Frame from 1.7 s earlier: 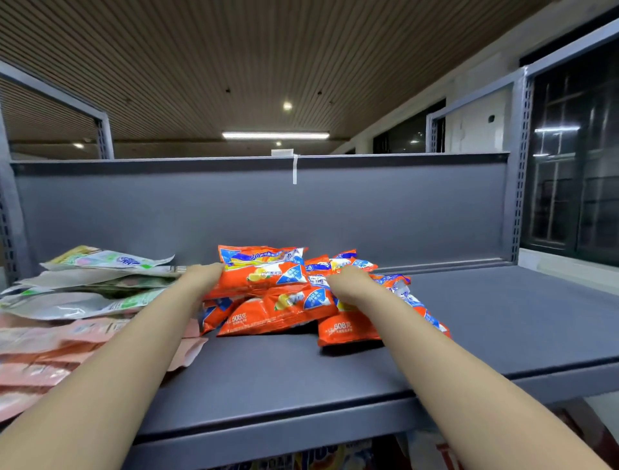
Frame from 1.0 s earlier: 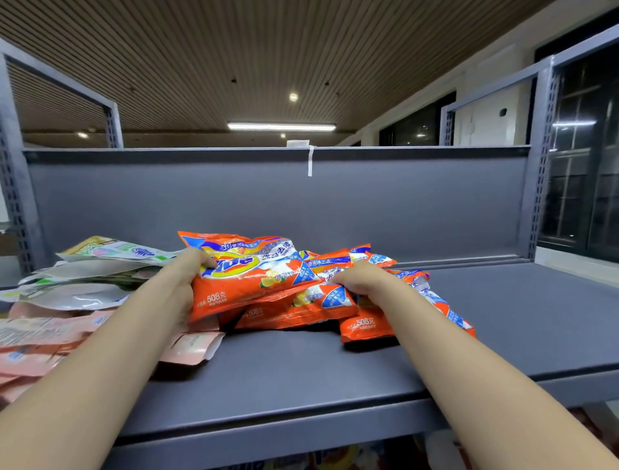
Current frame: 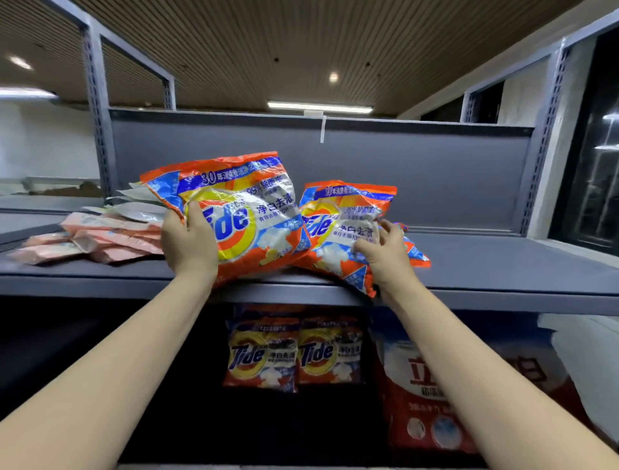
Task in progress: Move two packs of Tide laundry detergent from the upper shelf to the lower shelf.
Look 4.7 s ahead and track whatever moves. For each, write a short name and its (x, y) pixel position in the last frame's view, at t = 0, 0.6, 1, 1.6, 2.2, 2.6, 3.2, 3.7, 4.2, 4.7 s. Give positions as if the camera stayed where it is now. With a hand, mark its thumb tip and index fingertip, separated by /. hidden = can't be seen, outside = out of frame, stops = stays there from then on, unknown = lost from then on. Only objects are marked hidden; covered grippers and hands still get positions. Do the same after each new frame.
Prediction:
orange Tide detergent pack: (235, 218) (249, 321) (247, 385) (243, 381) (258, 378) (257, 374) stops
orange Tide detergent pack: (339, 233) (408, 288) (389, 396) (326, 365) (316, 360) (319, 351) (333, 351) stops
orange Tide detergent pack: (265, 224) (265, 224) (265, 224) (265, 224) (265, 224) (265, 224) (265, 224) (265, 224) (265, 224) (271, 210)
orange Tide detergent pack: (414, 252) (414, 252) (414, 252) (414, 252) (414, 252) (414, 252) (414, 252) (414, 252) (414, 252) (363, 248)
left hand: (187, 201)/(197, 215) (201, 305)/(206, 326) (216, 365)/(217, 374) (215, 358)/(223, 361) (241, 368)/(209, 365) (287, 397)/(272, 359) (281, 381)/(273, 360) (306, 359)/(299, 352) (300, 232)/(301, 239) (272, 234)/(266, 223)
right hand: (351, 244)/(363, 222) (461, 285)/(440, 287) (441, 375)/(429, 383) (365, 374)/(359, 361) (345, 365)/(361, 342) (328, 390)/(329, 362) (334, 393)/(331, 375) (344, 366)/(341, 361) (383, 239)/(379, 248) (384, 227)/(401, 244)

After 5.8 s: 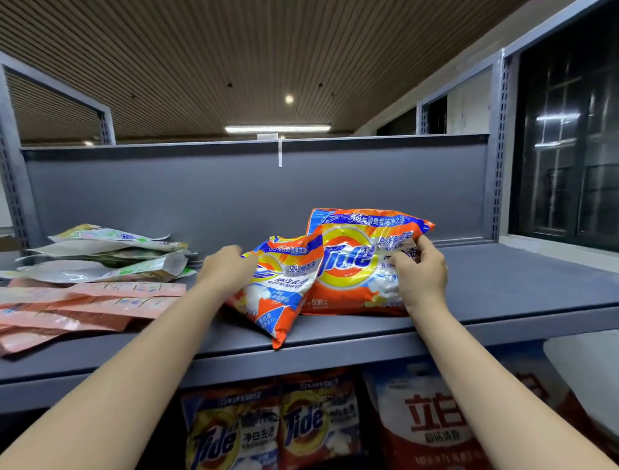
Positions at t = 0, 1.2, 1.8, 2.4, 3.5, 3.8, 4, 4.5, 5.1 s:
orange Tide detergent pack: (276, 281) (239, 275) (218, 405) outside outside outside outside outside (230, 469)
orange Tide detergent pack: (362, 262) (384, 259) (392, 381) (351, 455) (328, 450) (326, 449) (327, 451) (327, 450) (327, 445)
left hand: (250, 256)/(245, 259) (160, 252)/(180, 282) (112, 414)/(143, 430) outside (232, 434)/(225, 414) (233, 424)/(240, 399) (231, 414)/(204, 410) outside/(239, 455) outside/(241, 441)
right hand: (392, 254)/(391, 245) (450, 234)/(439, 245) (474, 359)/(461, 367) (378, 417)/(374, 426) (339, 439)/(365, 410) (334, 467)/(336, 443) outside/(323, 454) outside/(328, 438) outside/(319, 442)

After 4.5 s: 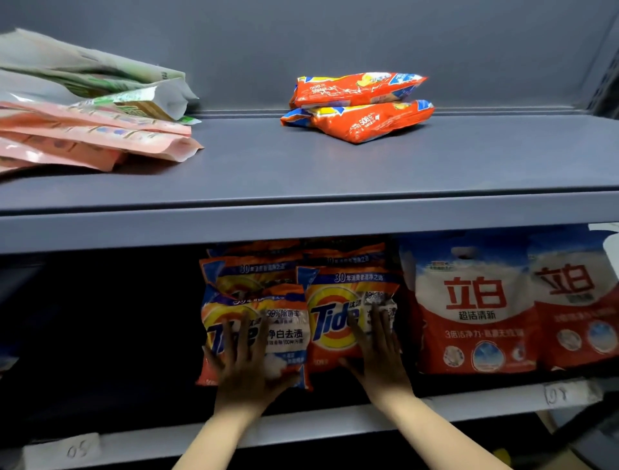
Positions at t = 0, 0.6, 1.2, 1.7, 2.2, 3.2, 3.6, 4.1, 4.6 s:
orange Tide detergent pack: (255, 336) (253, 325) (252, 312) stops
orange Tide detergent pack: (348, 317) (347, 313) (341, 302) stops
orange Tide detergent pack: (356, 89) (356, 89) (356, 89) (356, 89) (356, 89) (357, 101) (369, 111) (354, 89) (288, 54)
orange Tide detergent pack: (363, 120) (363, 120) (363, 120) (363, 120) (363, 120) (369, 141) (387, 166) (400, 171) (471, 76)
left hand: (301, 364)/(266, 316) (299, 347)/(267, 305) (337, 331)/(322, 335) (385, 130)/(373, 149) (318, 53)/(309, 71) (317, 100)/(304, 98) (322, 108)/(315, 111) (296, 43)/(292, 64) (203, 5)/(209, 32)
right hand: (337, 355)/(358, 308) (350, 349)/(346, 311) (382, 336)/(382, 328) (477, 167)/(458, 169) (431, 92)/(426, 97) (389, 114)/(392, 111) (416, 123)/(414, 127) (446, 135)/(447, 134) (544, 76)/(556, 33)

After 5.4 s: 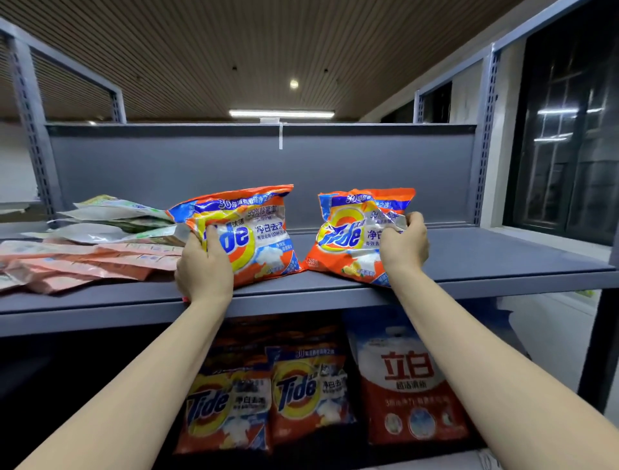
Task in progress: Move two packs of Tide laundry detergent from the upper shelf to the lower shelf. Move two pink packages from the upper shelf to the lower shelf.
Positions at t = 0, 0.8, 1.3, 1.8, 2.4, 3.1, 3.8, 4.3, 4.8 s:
orange Tide detergent pack: (239, 237) (230, 408) (213, 433) (214, 445) (218, 428) (220, 422) stops
orange Tide detergent pack: (360, 235) (357, 366) (333, 403) (312, 422) (310, 410) (306, 413) stops
left hand: (203, 225)/(204, 235) (191, 369)/(199, 386) (158, 422)/(164, 417) (184, 414)/(161, 430) (270, 462)/(251, 414) (232, 434)/(230, 407) (119, 330)/(121, 330) (21, 243)/(33, 241) (61, 242)/(82, 237)
right hand: (393, 228)/(395, 219) (413, 355)/(401, 344) (371, 382)/(361, 369) (328, 402)/(353, 372) (283, 443)/(295, 396) (300, 436)/(298, 399) (211, 346)/(206, 341) (158, 257)/(156, 255) (132, 255)/(141, 241)

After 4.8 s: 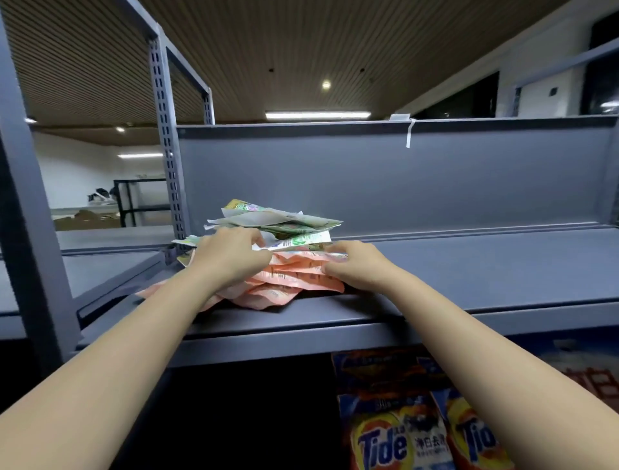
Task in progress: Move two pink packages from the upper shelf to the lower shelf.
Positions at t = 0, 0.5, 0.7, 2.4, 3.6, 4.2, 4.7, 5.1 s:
pink detergent pouch: (242, 260) (249, 250) (258, 225) (241, 441) hidden hidden (281, 358) hidden
pink detergent pouch: (305, 257) (320, 245) (340, 232) (311, 455) hidden hidden (304, 374) (304, 374)
left hand: (262, 252)/(266, 246) (241, 244)/(251, 248) (233, 219)/(241, 223) (220, 432)/(230, 430) unknown
right hand: (325, 265)/(320, 249) (354, 247)/(337, 244) (375, 234)/(357, 232) (340, 442)/(335, 423) unknown

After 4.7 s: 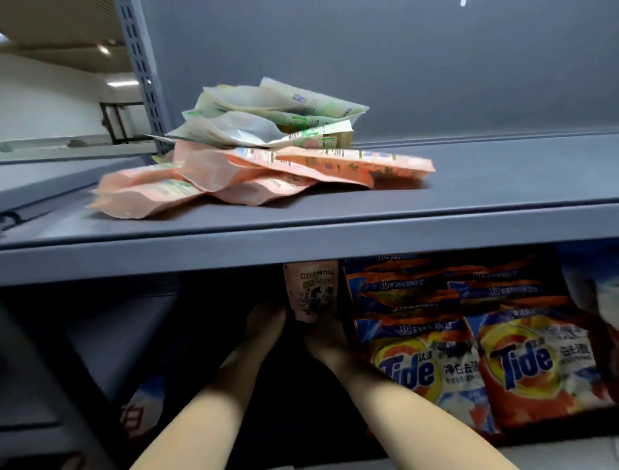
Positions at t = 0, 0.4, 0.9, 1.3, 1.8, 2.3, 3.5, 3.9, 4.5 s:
pink detergent pouch: (363, 164) (363, 164) (363, 164) (343, 155) (440, 91) (441, 91) (442, 94) (466, 75) (552, 71)
pink detergent pouch: (271, 167) (271, 167) (271, 167) (273, 160) (301, 151) (307, 100) (394, 109) (395, 105) (242, 114)
left hand: (276, 299)/(276, 298) (266, 314)/(264, 312) (245, 109)/(253, 126) (285, 177)/(271, 169) (307, 153)/(292, 155) (264, 69)/(272, 107) (400, 78)/(328, 51) (379, 123)/(388, 112) (216, 111)/(242, 112)
right hand: (309, 323)/(315, 311) (316, 314)/(311, 304) (351, 142)/(350, 160) (362, 155)/(336, 147) (475, 87)/(455, 78) (475, 91)/(456, 84) (466, 96)/(441, 89) (471, 91)/(444, 82) (601, 72)/(586, 56)

